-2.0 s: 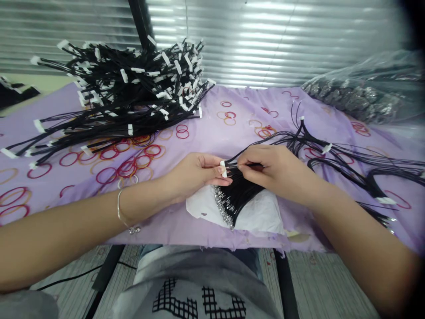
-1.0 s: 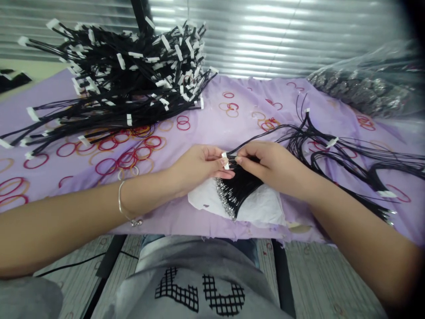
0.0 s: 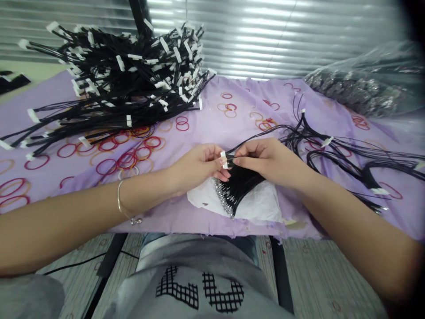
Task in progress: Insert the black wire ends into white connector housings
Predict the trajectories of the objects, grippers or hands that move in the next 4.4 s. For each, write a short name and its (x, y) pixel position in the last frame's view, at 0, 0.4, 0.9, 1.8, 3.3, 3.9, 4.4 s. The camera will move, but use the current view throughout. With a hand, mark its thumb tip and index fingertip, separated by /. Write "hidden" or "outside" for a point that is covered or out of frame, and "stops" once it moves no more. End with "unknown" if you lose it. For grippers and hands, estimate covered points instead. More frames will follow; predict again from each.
left hand: (227, 162)/(229, 163) (227, 164)/(229, 164) (226, 164)/(230, 164) (222, 157)/(226, 155) (225, 158)/(230, 158) (226, 160)/(232, 161) (225, 159)/(234, 160)
right hand: (236, 161)/(235, 165) (234, 163)/(234, 169) (235, 164)/(235, 170) (237, 179)/(234, 180) (241, 159)/(241, 163) (236, 158)/(236, 164) (241, 159)/(240, 164)

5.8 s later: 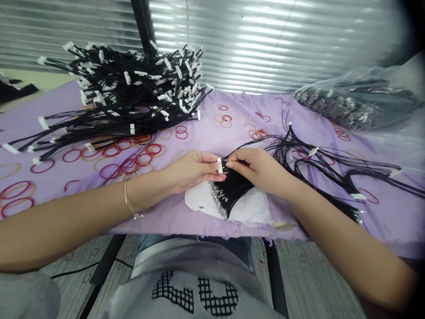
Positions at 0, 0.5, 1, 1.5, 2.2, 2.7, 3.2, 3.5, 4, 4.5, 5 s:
left hand: (221, 168)/(227, 167) (221, 166)/(225, 168) (220, 159)/(221, 158) (225, 156)/(225, 158) (220, 156)/(219, 154) (219, 160)/(221, 158) (220, 163)/(225, 159) (220, 162)/(224, 159) (223, 170)/(228, 164) (224, 171)/(231, 165) (226, 172)/(231, 166)
right hand: (229, 165)/(228, 169) (229, 164)/(231, 166) (237, 170)/(236, 169) (236, 164)/(230, 147) (228, 170)/(226, 169) (231, 175)/(227, 176) (235, 169)/(234, 171) (233, 161)/(233, 167) stops

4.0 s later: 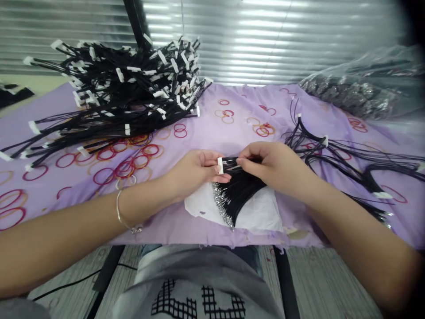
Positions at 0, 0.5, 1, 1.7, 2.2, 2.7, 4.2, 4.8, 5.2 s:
left hand: (225, 171)/(231, 164) (226, 172)/(234, 165) (229, 172)/(234, 166) (229, 168)/(236, 167) (224, 161)/(234, 161) (226, 163)/(237, 165) stops
right hand: (241, 162)/(240, 167) (240, 162)/(239, 168) (239, 163)/(239, 169) (235, 163)/(235, 168) (240, 154)/(236, 153) (239, 165)/(235, 167) (239, 171)/(236, 174) (242, 169)/(241, 173) (242, 168)/(241, 174)

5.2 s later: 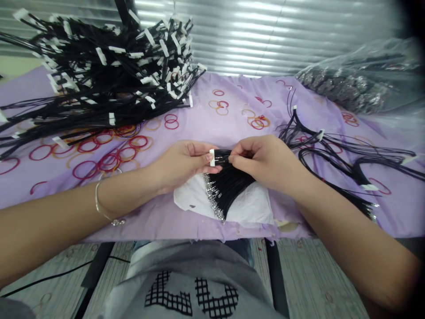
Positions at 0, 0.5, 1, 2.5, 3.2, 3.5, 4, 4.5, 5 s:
right hand: (234, 161)/(234, 167) (234, 161)/(233, 166) (233, 162)/(230, 166) (228, 174)/(226, 177) (233, 162)/(233, 168) (228, 162)/(229, 169) (228, 174)/(226, 172) (236, 159)/(236, 164) (235, 165)/(232, 170)

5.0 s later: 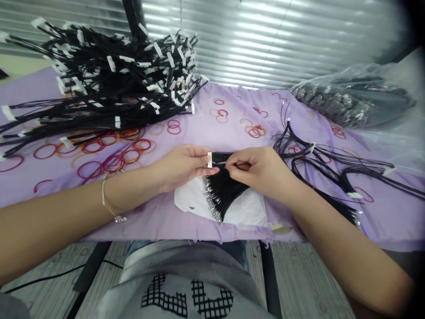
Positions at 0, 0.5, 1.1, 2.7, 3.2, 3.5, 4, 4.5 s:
black wire harness with white connectors: (218, 157) (218, 160) (250, 161) hidden hidden hidden hidden hidden
black wire harness with white connectors: hidden hidden hidden hidden hidden hidden (239, 150) (222, 150)
left hand: (214, 159)/(220, 160) (216, 161)/(223, 162) (230, 185)/(242, 163) outside unknown
right hand: (233, 170)/(231, 175) (225, 166)/(222, 169) (282, 158)/(277, 156) unknown

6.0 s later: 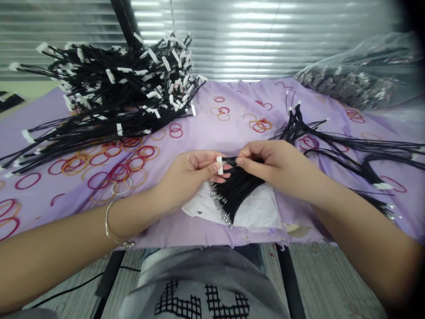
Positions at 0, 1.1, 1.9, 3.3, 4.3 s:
right hand: (239, 163)/(241, 170) (244, 165)/(243, 169) (243, 164)/(244, 169) (236, 168)/(236, 175) (244, 161)/(239, 159)

